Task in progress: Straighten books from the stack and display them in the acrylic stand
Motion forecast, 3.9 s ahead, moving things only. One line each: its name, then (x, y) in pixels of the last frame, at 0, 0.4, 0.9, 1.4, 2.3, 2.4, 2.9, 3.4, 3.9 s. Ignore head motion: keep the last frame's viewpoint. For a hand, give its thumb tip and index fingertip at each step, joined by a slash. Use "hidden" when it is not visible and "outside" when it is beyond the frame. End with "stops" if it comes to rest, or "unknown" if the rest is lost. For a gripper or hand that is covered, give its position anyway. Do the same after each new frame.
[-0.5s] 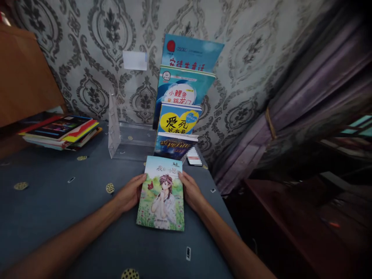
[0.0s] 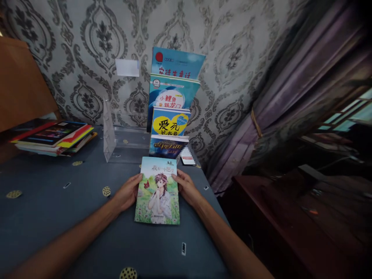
green book with girl on cover: (158, 189) (159, 188) (163, 188) (162, 185) (137, 195) (138, 194) (138, 194) (139, 194) (133, 193)
left hand: (147, 175)/(149, 176) (145, 174)/(148, 174) (149, 175)/(151, 174) (153, 172)/(153, 173) (158, 211)/(160, 201) (159, 211)/(159, 202) (159, 207)/(159, 204) (159, 210)/(160, 205) (118, 239)/(131, 204)
right hand: (171, 175)/(168, 169) (170, 180)/(166, 172) (173, 176)/(170, 173) (180, 168)/(178, 173) (167, 183)/(169, 185) (167, 183)/(169, 187) (167, 184)/(168, 188) (169, 188)/(168, 192) (166, 193)/(161, 191)

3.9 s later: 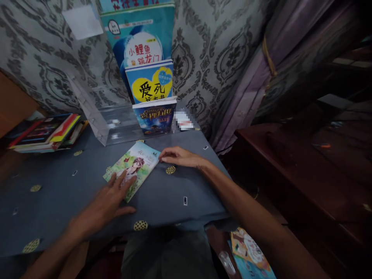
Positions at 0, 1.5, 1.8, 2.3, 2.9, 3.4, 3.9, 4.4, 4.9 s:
green book with girl on cover: (133, 169) (132, 165) (133, 166) (134, 169) (149, 159) (155, 138) (150, 106) (152, 102) (155, 111)
left hand: (130, 205)/(135, 178) (125, 189)/(135, 186) (126, 170)/(129, 167) (122, 153)/(121, 148) (139, 144)/(142, 143) (142, 125)/(144, 124) (134, 99)/(136, 94) (132, 99)/(135, 95) (136, 107)/(136, 109)
right hand: (161, 162)/(158, 161) (149, 175)/(142, 172) (146, 177)/(140, 174) (153, 167)/(148, 159) (163, 148)/(163, 147) (168, 124)/(170, 127) (166, 96)/(163, 97) (168, 93)/(165, 93) (172, 104)/(171, 105)

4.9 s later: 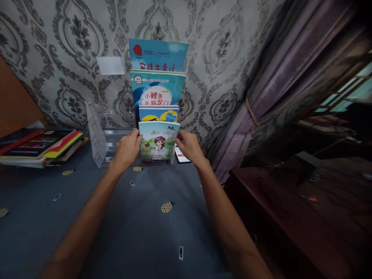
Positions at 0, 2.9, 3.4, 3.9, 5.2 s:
left hand: (141, 136)/(141, 137) (140, 153)/(142, 147) (139, 152)/(142, 146) (135, 151)/(141, 148) (141, 141)/(141, 139)

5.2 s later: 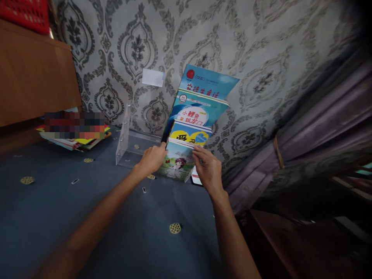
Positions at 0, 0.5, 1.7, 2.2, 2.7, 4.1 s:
black book with blue trim: (74, 124) (74, 124) (74, 124) (74, 125) (77, 125) (61, 201)
left hand: (166, 151)/(164, 149) (163, 159)/(161, 158) unknown
right hand: (194, 154)/(188, 152) (193, 154)/(188, 153) (191, 162)/(202, 180) (157, 216)/(162, 228) (161, 213)/(167, 228) (159, 214)/(166, 229)

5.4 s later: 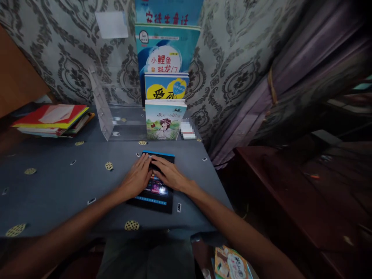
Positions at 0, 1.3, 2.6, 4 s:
black book with blue trim: (153, 181) (155, 179) (148, 175) (141, 169)
left hand: (150, 170)/(152, 159) (167, 175)/(173, 168) (165, 170)/(160, 171) (156, 172)/(155, 168)
right hand: (153, 171)/(147, 164) (175, 153)/(174, 160) (172, 153)/(171, 162) (165, 161)/(166, 169)

